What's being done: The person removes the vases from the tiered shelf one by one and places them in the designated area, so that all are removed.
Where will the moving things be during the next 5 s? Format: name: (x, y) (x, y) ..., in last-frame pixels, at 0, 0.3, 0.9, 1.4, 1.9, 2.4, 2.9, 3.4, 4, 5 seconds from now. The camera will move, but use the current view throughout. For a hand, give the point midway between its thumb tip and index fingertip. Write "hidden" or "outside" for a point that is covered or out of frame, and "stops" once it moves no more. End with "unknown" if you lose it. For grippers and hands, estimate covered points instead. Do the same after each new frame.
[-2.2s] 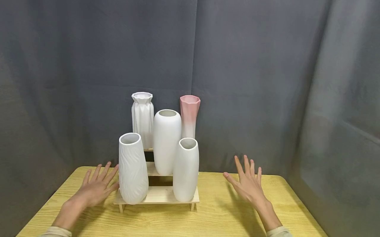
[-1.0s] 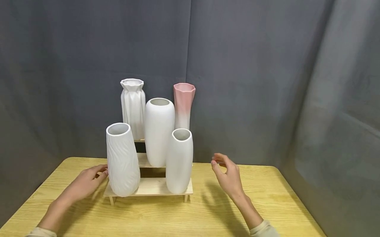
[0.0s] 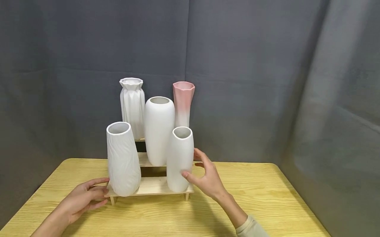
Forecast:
small smooth white vase: (180, 160) (180, 160) (179, 160) (180, 160) (181, 160) (185, 156) (193, 149) (204, 143) (216, 141) (245, 148)
right hand: (188, 158) (185, 162) (185, 164) (184, 163) (185, 162) (189, 159) (195, 154) (205, 148) (216, 146) (243, 151)

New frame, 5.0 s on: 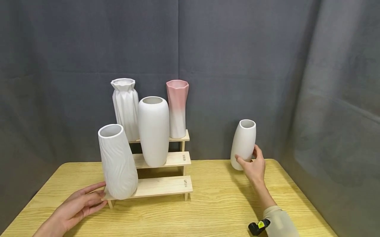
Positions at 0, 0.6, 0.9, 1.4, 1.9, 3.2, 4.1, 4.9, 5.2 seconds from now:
small smooth white vase: (243, 145) (261, 147) (269, 147) stops
right hand: (242, 148) (258, 149) (266, 150) (268, 151) (273, 145) (213, 145) (156, 161) (126, 173) (123, 172)

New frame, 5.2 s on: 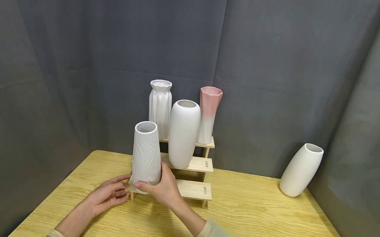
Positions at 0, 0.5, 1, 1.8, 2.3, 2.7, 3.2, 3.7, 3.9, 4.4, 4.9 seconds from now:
white vase with wavy texture: (147, 158) (146, 158) (146, 160) (161, 167) (182, 176) (206, 179) (232, 181) (250, 174) (253, 173) (269, 169) (273, 167)
right hand: (149, 168) (147, 168) (147, 170) (162, 178) (181, 185) (201, 188) (226, 190) (243, 182) (246, 182) (259, 176) (264, 175)

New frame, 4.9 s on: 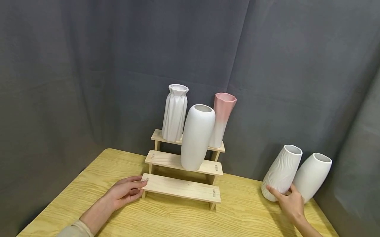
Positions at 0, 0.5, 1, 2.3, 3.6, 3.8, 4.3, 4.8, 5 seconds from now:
right hand: (271, 181) (273, 182) (273, 185) (254, 187) (224, 168) (219, 164) (202, 156) (198, 149) (197, 148)

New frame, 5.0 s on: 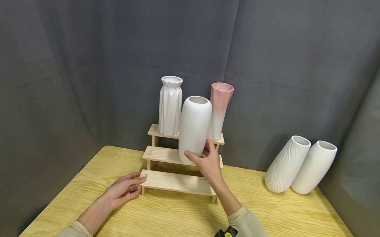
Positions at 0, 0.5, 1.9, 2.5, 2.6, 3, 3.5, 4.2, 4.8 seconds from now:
large rounded white vase: (195, 130) (195, 130) (206, 136) (224, 142) (226, 143) (235, 140) (250, 139) (258, 149) (258, 158)
right hand: (195, 143) (193, 143) (202, 148) (217, 153) (219, 153) (228, 151) (241, 149) (249, 158) (250, 165)

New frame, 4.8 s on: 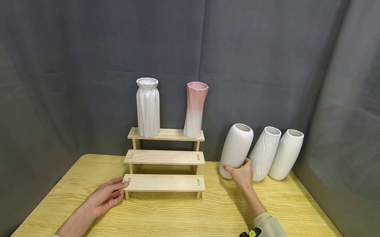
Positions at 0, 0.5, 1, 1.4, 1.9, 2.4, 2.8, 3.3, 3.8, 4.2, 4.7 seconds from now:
right hand: (231, 158) (232, 160) (234, 158) (241, 150) (244, 144) (241, 139) (233, 138) (215, 136) (199, 132) (196, 128) (192, 124)

